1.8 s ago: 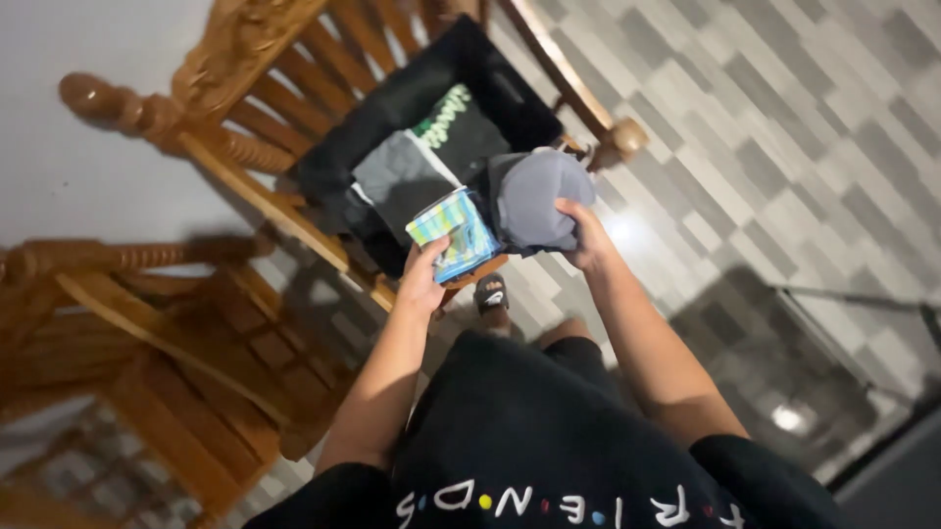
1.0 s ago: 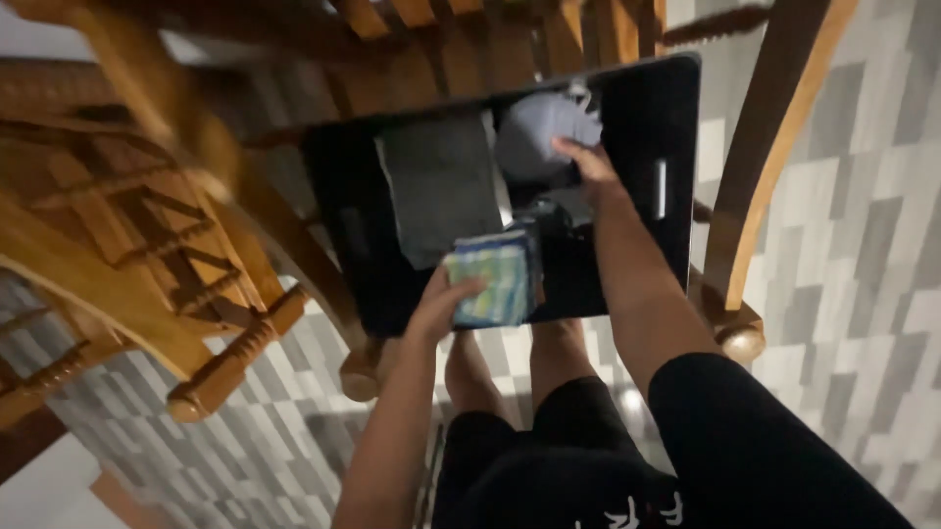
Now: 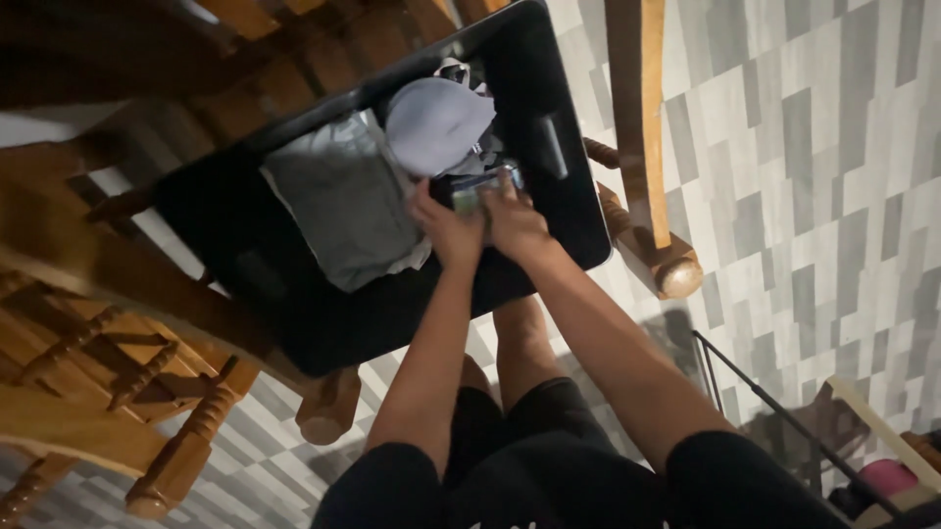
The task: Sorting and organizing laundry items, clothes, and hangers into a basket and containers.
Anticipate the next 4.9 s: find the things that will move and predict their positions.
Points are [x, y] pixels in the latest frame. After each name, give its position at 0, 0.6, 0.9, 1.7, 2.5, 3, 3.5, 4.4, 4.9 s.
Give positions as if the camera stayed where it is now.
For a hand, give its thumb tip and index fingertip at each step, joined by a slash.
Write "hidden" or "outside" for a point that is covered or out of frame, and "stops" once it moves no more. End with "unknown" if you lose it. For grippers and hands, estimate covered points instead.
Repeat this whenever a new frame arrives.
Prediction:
folded blue-green plaid cloth stack: [479, 197] [467, 217] [491, 213] stops
left hand: [478, 198]/[425, 178] [455, 181]/[461, 120] [475, 255]/[478, 188] outside outside outside outside outside outside
right hand: [489, 215]/[483, 189] [491, 209]/[471, 177] [494, 259]/[492, 216] outside outside outside outside outside outside

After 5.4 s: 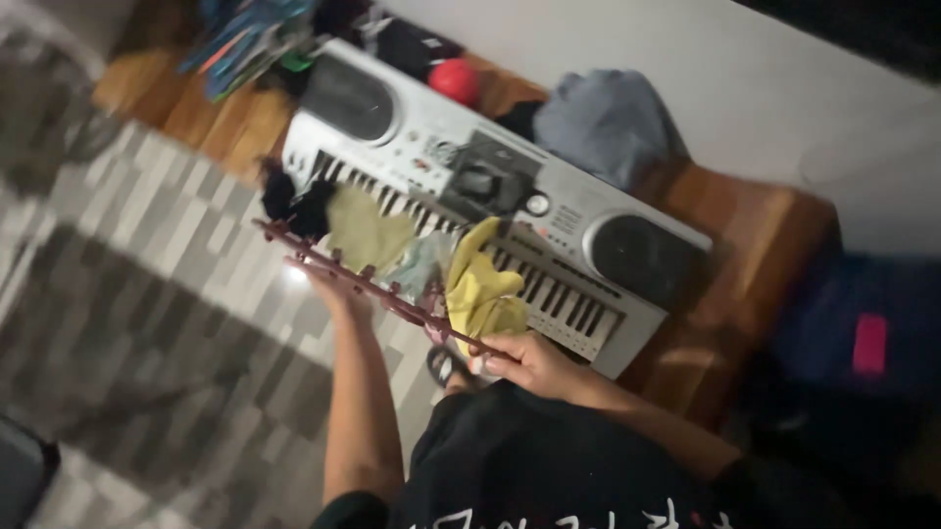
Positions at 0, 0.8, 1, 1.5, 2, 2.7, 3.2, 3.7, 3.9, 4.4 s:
maroon clip hanger: [379, 291] outside outside outside outside outside outside outside outside outside
bright yellow socks: [482, 291] outside outside outside hidden hidden hidden hidden hidden hidden
black socks: [294, 201] outside outside outside outside outside outside outside outside outside
pale yellow socks: [363, 232] outside outside outside outside outside outside outside outside outside
light blue socks: [416, 264] outside outside outside outside outside outside outside outside outside
pink socks: [391, 385] outside outside outside outside outside outside outside outside outside
white and orange patterned socks: [413, 387] outside outside outside outside outside outside outside outside outside
left hand: [292, 270]/[309, 244] outside outside outside outside outside outside outside outside outside
right hand: [489, 362]/[473, 347] outside outside outside outside outside outside outside outside outside

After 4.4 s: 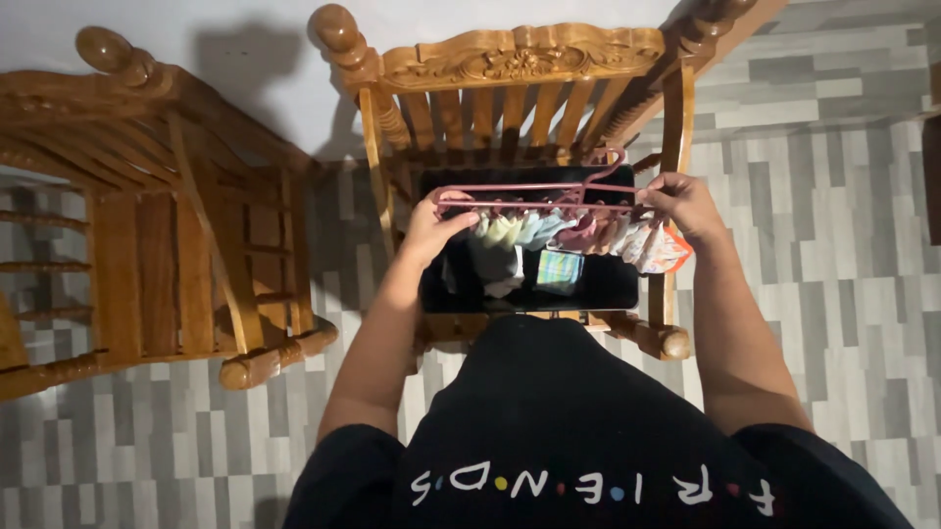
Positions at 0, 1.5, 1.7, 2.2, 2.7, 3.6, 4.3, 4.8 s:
maroon clip hanger: [541, 195] [499, 203] [496, 207] [475, 200] [446, 193] [416, 180] [402, 154] [403, 119]
pale yellow socks: [500, 231] [476, 241] [472, 250] [476, 274] [476, 274] hidden hidden hidden
light blue socks: [540, 229] [522, 230] [517, 235] [497, 235] [493, 230] hidden hidden hidden
pink socks: [578, 232] [540, 242] [540, 248] [517, 248] [501, 241] [472, 266] hidden hidden
white sock: [632, 241] [605, 242] [604, 245] [577, 241] [550, 237] [537, 243] [501, 256] [494, 260]
white and orange patterned socks: [665, 247] [642, 255] [641, 258] [621, 255] [598, 243] [556, 232] hidden hidden
left hand: [474, 221]/[470, 206] [478, 225]/[476, 199] [479, 225]/[476, 216] [486, 228]/[480, 209] [485, 226]/[483, 207] [485, 221]/[482, 199] [506, 232]/[500, 210] [497, 219]/[492, 206]
right hand: [642, 194]/[646, 196] [604, 213]/[608, 218] [598, 219]/[601, 223] [581, 211]/[585, 216] [555, 202]/[560, 208] [531, 195]/[536, 204] [521, 191]/[524, 200] [517, 180]/[518, 193]

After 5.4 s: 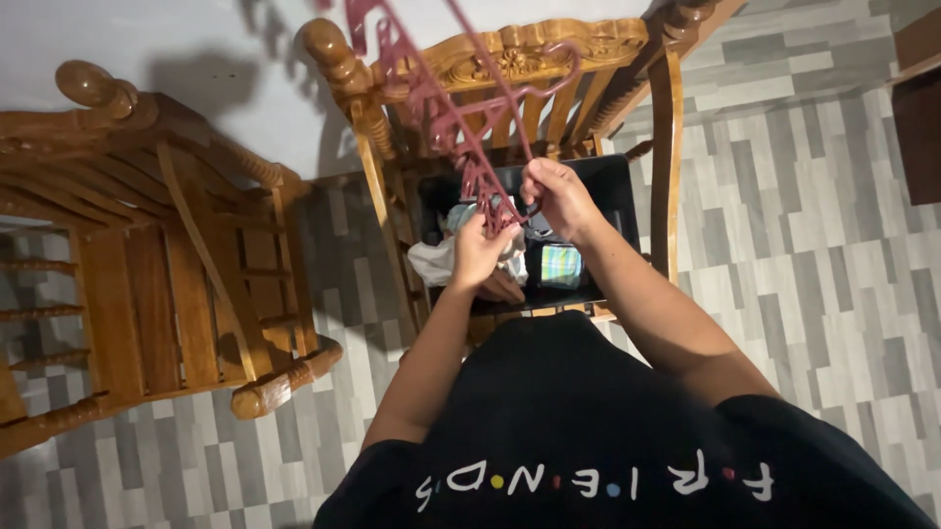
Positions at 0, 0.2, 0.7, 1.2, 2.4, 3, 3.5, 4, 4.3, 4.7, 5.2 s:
maroon clip hanger: [456, 103] [475, 110] [550, 150] [580, 177] [618, 208] outside outside outside outside outside outside
white sock: [434, 262] [434, 262] [463, 250] [490, 246] [467, 226] hidden hidden hidden hidden hidden hidden
white and orange patterned socks: [510, 253] [522, 253] [527, 245] [527, 245] [494, 236] hidden hidden hidden hidden hidden hidden
left hand: [517, 228]/[509, 213] [515, 238]/[503, 214] [441, 257]/[438, 254] [505, 263]/[499, 251] [507, 261]/[510, 239] [804, 440]/[834, 412] outside outside outside outside outside
right hand: [532, 165]/[531, 181] [543, 164]/[540, 181] [590, 227]/[586, 240] [606, 254]/[601, 264] [634, 290]/[627, 296] [873, 513]/[875, 503] outside outside outside outside outside

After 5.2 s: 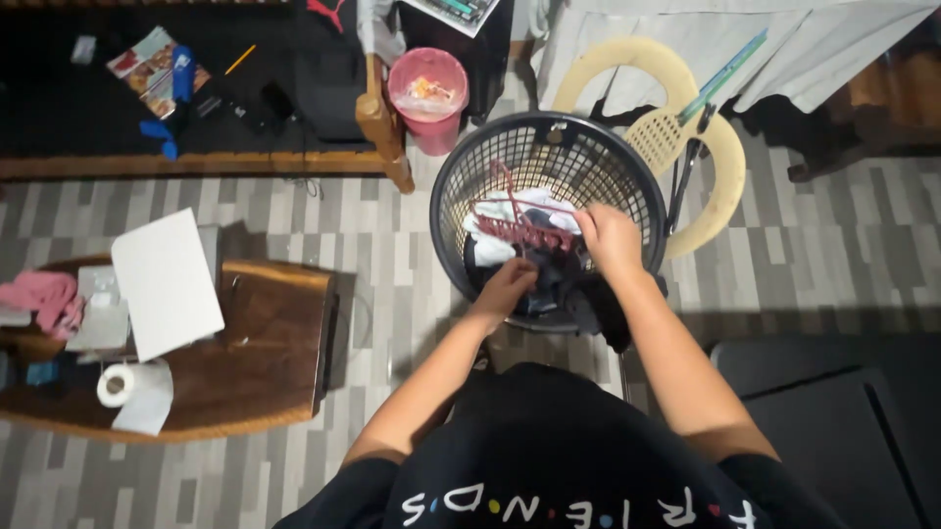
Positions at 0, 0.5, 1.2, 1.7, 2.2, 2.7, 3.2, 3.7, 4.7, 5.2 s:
maroon clip hanger: [526, 220] [531, 142] [569, 123] stops
bunch of blue, green and black hangers: [712, 100] [712, 100] [712, 100] [702, 102] [747, 66] outside [519, 124] [504, 147] [522, 140] [522, 140]
left hand: [534, 275]/[537, 269] [529, 234]/[532, 234] [680, 163]/[672, 148] [735, 112]/[715, 99] [749, 102]/[744, 80] [710, 84]/[725, 44] [442, 224]/[405, 189] [429, 260]/[401, 223] [417, 194]/[407, 179] [407, 122]/[412, 117]
right hand: [578, 212]/[592, 221] [549, 67]/[562, 72] [747, 128]/[738, 129] [702, 118]/[705, 118] [753, 73]/[757, 65] outside [490, 99]/[506, 97] [473, 146]/[510, 140] [481, 188]/[483, 179] [431, 123]/[436, 116]

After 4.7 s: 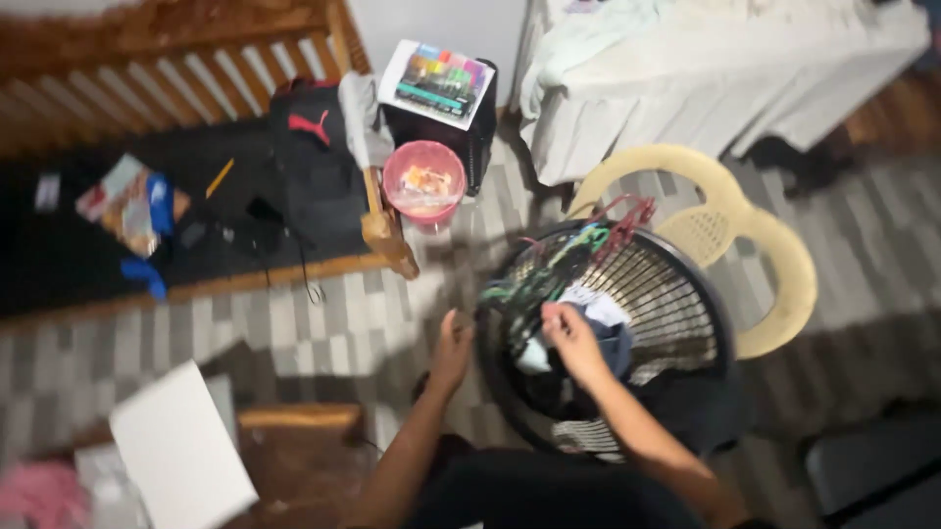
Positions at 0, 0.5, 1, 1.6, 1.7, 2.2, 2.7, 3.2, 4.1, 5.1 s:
pale mint garment: [581, 44] [581, 44] [581, 44] [581, 44] [602, 31] [607, 3] [583, 49] [519, 110] [610, 351] [570, 424]
round black laundry basket: [606, 338] [606, 338] [606, 338] [606, 338] [606, 338] [606, 338] [606, 338] [606, 338] [606, 338] [592, 420]
left hand: [470, 331]/[452, 311] [447, 258]/[448, 247] [462, 212]/[467, 205] [434, 118]/[440, 113] [441, 116]/[447, 113] [526, 73]/[531, 92] [565, 62]/[564, 59] [536, 90]/[540, 113] [529, 231]/[546, 214] [515, 327]/[529, 324]
right hand: [546, 324]/[544, 311] [479, 262]/[482, 252] [468, 189]/[474, 179] [537, 82]/[555, 77] [558, 78]/[564, 82] [616, 55]/[609, 52] [595, 48]/[588, 41] [525, 121]/[526, 119] [583, 363]/[611, 358] [508, 514]/[508, 508]

